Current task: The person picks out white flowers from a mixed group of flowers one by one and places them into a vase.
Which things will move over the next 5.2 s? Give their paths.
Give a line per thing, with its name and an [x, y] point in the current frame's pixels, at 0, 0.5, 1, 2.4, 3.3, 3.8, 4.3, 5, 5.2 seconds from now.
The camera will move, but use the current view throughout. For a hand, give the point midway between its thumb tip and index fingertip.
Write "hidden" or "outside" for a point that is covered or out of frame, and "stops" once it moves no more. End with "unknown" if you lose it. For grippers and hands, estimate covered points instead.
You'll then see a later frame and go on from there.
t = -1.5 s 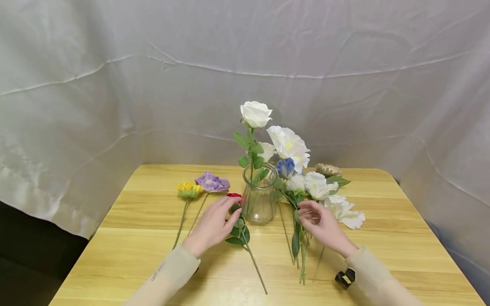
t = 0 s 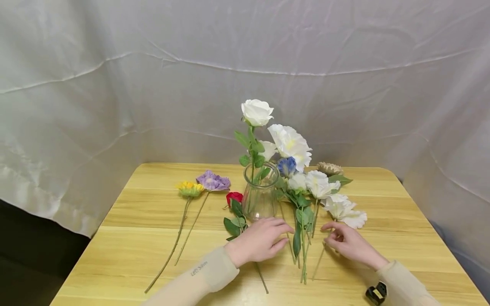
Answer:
white iris flower: [345, 211] [345, 210] [347, 209] [347, 199] [343, 176] [346, 161] [343, 145] [335, 121] [334, 114]
left hand: [293, 236] [295, 236] [292, 233] [273, 222] [250, 212] [239, 201] [242, 191] [258, 186] [261, 188]
right hand: [324, 236] [325, 237] [329, 228] [331, 216] [330, 203] [330, 188] [325, 175] [312, 154] [308, 148]

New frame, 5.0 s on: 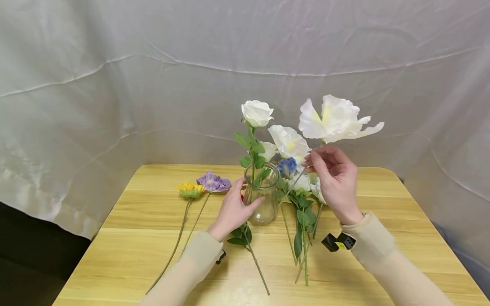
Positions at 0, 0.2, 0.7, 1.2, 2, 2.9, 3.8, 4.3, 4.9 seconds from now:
white iris flower: [335, 122] [334, 114] [319, 106] [309, 108] [291, 122] [281, 141] [277, 147] [278, 161] [284, 162]
right hand: [312, 154] [309, 148] [296, 139] [289, 138] [279, 148] [276, 160] [274, 167] [279, 171] [275, 169]

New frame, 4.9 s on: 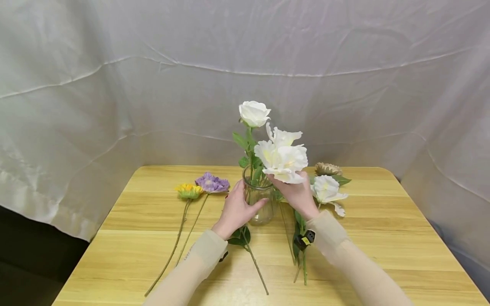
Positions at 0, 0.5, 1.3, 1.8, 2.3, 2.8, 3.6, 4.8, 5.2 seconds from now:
white iris flower: [282, 162] [283, 174] stops
white iris flower: [327, 190] [327, 190] [327, 190] [327, 190] [327, 190] [327, 190] [327, 189] [344, 179] [345, 171]
left hand: [262, 190] [261, 192] [247, 201] [247, 213] [260, 219] [273, 227] [273, 228] [268, 225] [259, 217]
right hand: [273, 169] [279, 179] [289, 197] [307, 211] [323, 218] [320, 217] [315, 214] [326, 201] [326, 194]

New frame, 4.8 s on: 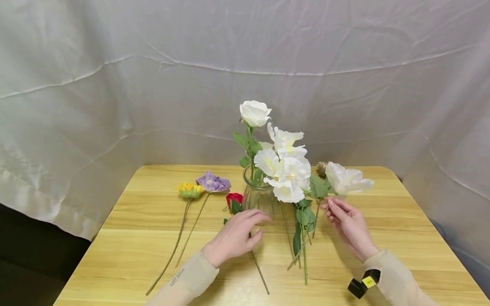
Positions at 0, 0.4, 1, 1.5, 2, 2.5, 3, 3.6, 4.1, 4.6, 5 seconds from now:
white iris flower: [345, 179] [346, 171] [343, 157] [345, 149] [357, 137] [377, 119] [388, 107] [366, 98] [311, 117] [275, 135] [262, 148]
clear glass vase: [260, 196] [260, 196] [260, 196] [261, 195] [266, 196] [270, 195] [270, 196] [269, 201] stops
left hand: [269, 225] [260, 216] [257, 192] [264, 190] [266, 189] [270, 194] [265, 194] [264, 196] stops
right hand: [327, 200] [327, 193] [323, 181] [324, 174] [328, 162] [336, 145] [338, 134] [326, 125] [292, 142] [269, 158] [261, 168]

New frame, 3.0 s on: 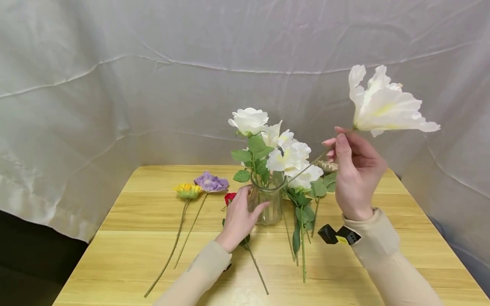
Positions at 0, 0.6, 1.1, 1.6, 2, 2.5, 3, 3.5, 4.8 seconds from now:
white iris flower: [387, 106] [365, 97] [310, 117] [273, 135] [259, 149] [241, 160] [238, 167] [239, 169] [240, 172]
left hand: [263, 194] [262, 196] [262, 196] [262, 196] [259, 197] [258, 201] [257, 206] [257, 208] [254, 232]
right hand: [337, 134] [324, 126] [290, 142] [267, 159] [259, 169] [255, 177] [259, 178] [259, 180] [289, 201]

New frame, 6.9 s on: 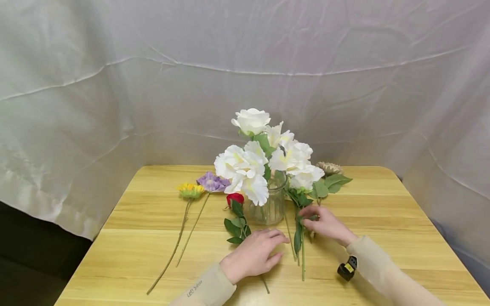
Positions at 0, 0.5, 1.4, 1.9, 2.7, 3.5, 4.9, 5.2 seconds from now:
white rose with leafy stem: [302, 203] [302, 203] [309, 204] [310, 203] [309, 204] [314, 198] [332, 173] [338, 169]
left hand: [288, 247] [287, 247] [289, 248] [290, 247] [291, 245] [281, 239] [261, 214] [259, 211]
right hand: [301, 219] [304, 219] [319, 233] [313, 242] [319, 234] [316, 228] [325, 207] [327, 204]

